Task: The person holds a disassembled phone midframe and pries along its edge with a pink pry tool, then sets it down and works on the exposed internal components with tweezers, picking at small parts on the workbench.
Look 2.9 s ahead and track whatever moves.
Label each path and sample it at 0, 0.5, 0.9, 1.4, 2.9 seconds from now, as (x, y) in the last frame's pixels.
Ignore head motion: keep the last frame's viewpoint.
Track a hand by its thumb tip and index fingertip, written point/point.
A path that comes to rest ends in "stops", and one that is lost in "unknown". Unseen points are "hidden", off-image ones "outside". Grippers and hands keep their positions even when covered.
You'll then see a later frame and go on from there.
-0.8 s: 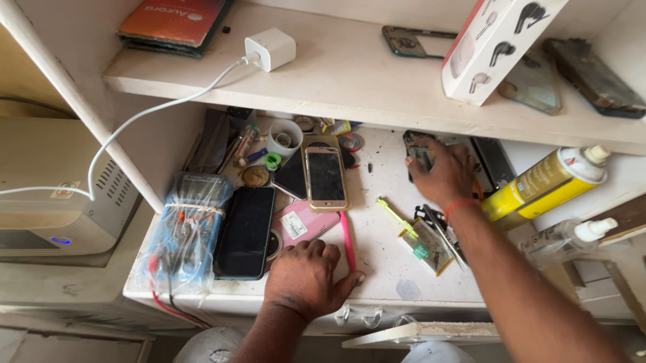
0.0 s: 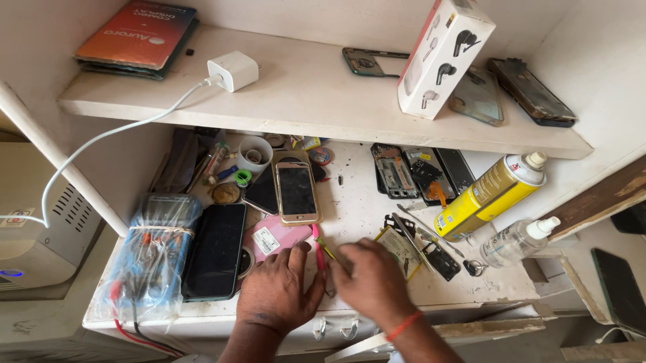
phone battery with green sticker: (400, 250) (396, 248) (422, 202) (400, 162) (396, 166)
right hand: (337, 263)/(345, 264) (390, 267)/(416, 243) (435, 208)/(429, 209) (409, 166)/(409, 162) (412, 234)/(410, 219)

